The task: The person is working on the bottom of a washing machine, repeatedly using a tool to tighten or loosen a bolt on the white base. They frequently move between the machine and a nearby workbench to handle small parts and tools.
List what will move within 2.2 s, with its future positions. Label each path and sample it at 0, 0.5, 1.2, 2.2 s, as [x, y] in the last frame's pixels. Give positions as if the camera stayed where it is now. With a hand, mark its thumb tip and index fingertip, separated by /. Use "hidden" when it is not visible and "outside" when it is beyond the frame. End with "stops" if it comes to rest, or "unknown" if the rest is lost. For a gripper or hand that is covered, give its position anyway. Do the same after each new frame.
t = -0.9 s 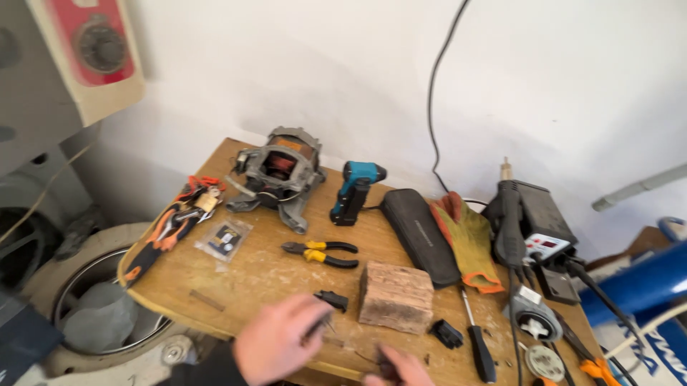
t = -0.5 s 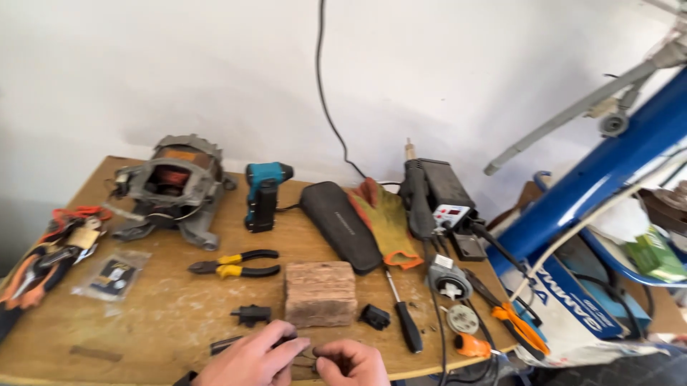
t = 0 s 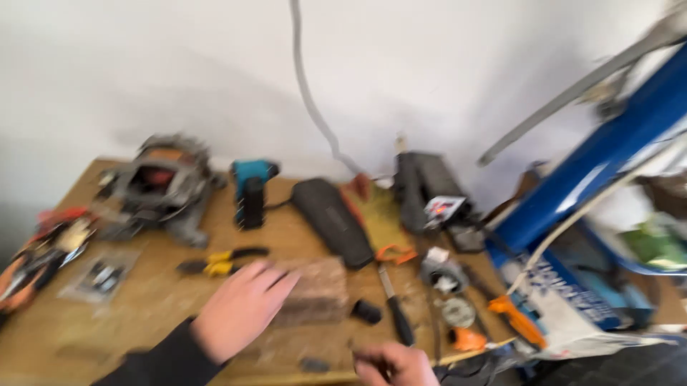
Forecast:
gray carbon brush with wire lead: [278, 280] [293, 284] [307, 308] [341, 305]
left hand: [276, 302]/[298, 274] [279, 307]/[298, 287] [283, 306]/[298, 281] outside
right hand: [356, 362]/[353, 352] outside/[321, 385] outside outside

